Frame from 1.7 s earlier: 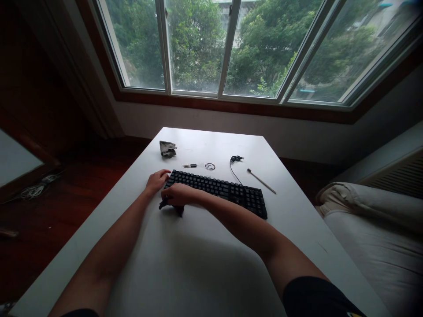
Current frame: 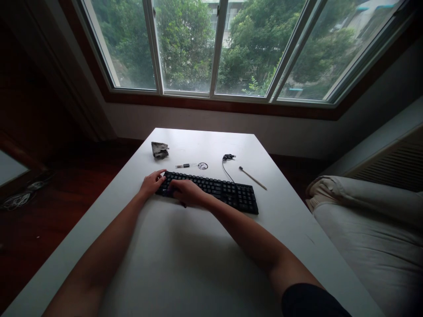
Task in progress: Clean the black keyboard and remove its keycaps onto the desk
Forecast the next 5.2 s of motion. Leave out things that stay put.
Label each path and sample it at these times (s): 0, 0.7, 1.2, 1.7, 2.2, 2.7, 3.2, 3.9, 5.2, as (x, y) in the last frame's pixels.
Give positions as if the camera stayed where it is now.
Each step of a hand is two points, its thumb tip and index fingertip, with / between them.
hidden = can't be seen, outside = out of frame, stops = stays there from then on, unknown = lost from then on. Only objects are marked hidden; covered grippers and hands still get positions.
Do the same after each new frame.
purple cleaning cloth: (178, 195) (192, 185) (194, 175) (186, 184) (183, 196) (199, 180) (190, 192) (193, 198) (211, 176)
right hand: (176, 193)/(172, 190) (198, 185)/(193, 182) (195, 177)/(194, 174) (189, 186)/(183, 183) (186, 195)/(180, 196) (202, 181)/(199, 176) (194, 193)/(188, 191) (198, 197)/(191, 195) (213, 178)/(210, 176)

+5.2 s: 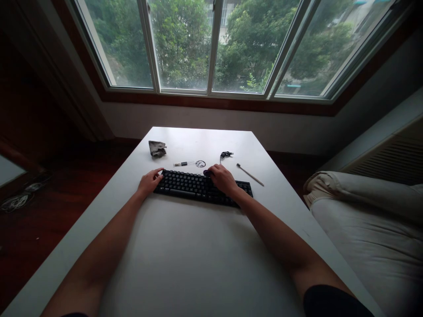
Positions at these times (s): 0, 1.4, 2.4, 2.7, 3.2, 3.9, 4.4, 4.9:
purple cleaning cloth: (208, 173) (213, 176) (216, 189) (214, 195) (220, 196) (230, 184) (228, 193) (232, 202)
right hand: (210, 175)/(207, 174) (216, 177)/(211, 175) (219, 189)/(213, 188) (220, 194)/(213, 193) (224, 196)/(217, 196) (232, 186)/(227, 186) (236, 193)/(228, 192) (239, 202)/(230, 202)

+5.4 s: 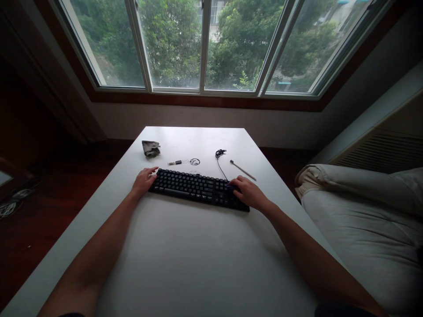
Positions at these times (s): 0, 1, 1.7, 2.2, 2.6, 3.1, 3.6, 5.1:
black keyboard: (199, 188) (190, 181) stops
purple cleaning cloth: (233, 187) (224, 171) (227, 174) (233, 175) (223, 180) (230, 178) (235, 192) (217, 183)
left hand: (155, 175)/(158, 167) (181, 192)/(184, 175) stops
right hand: (235, 188)/(230, 184) (226, 172)/(220, 169) (229, 172)/(226, 172) (235, 173)/(231, 174) (228, 182)/(220, 180) (235, 178)/(226, 176) (239, 193)/(233, 193) (220, 181)/(214, 181)

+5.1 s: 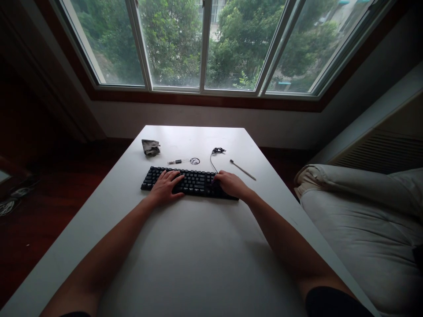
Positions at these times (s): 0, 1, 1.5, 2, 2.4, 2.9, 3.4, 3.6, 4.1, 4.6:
purple cleaning cloth: (217, 182) (176, 180) (159, 172) (162, 182) (218, 162) (246, 161) (249, 161) stops
left hand: (183, 194)/(185, 176) (157, 171)/(158, 168) (144, 166)/(151, 166) (151, 169)/(154, 168) (158, 174)/(159, 169) (158, 172)/(158, 168) (155, 172)/(155, 169) (156, 172)/(153, 169) (155, 167)/(153, 174) (149, 168)/(151, 170)
right hand: (219, 181)/(214, 180) (176, 179)/(171, 179) (162, 170)/(156, 169) (167, 178)/(157, 181) (219, 155)/(217, 153) (250, 156)/(249, 153) (245, 160)/(245, 159) (233, 160)/(232, 161) (229, 164)/(225, 168) (219, 165)/(213, 159)

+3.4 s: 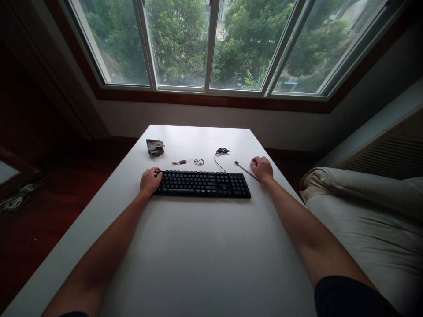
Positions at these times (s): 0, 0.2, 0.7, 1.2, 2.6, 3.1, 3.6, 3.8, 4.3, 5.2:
black keyboard: (202, 184) (202, 184) (201, 184) (196, 187) (200, 185) (200, 194) (195, 192) stops
black-handled keycap puller: (182, 162) (182, 162) (182, 162) (182, 162) (182, 162) (182, 162) (182, 162) (182, 162) (176, 164) (171, 173)
bundled black keyboard cable: (222, 151) (222, 151) (222, 151) (223, 154) (260, 205) (253, 205) stops
left hand: (161, 173)/(160, 170) (162, 173)/(158, 169) (161, 168)/(158, 175) (154, 169)/(156, 171) (157, 170)/(157, 176) (156, 174)/(154, 180) (155, 171)/(157, 176) stops
right hand: (252, 162)/(252, 162) (240, 163)/(239, 164) (236, 166)/(232, 171) (225, 167)/(219, 161) (253, 189)/(253, 191) (251, 190)/(256, 193) (191, 167)/(189, 162) (181, 165)/(180, 158) (177, 165)/(175, 162) (168, 175)/(168, 172)

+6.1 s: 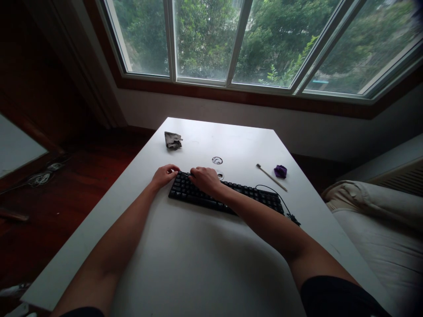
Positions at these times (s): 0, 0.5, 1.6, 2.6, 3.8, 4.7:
right hand: (190, 177)/(193, 176) (192, 175)/(193, 171) (192, 176)/(189, 172) (190, 176)/(186, 172) (190, 174)/(188, 169) (198, 167)/(195, 163)

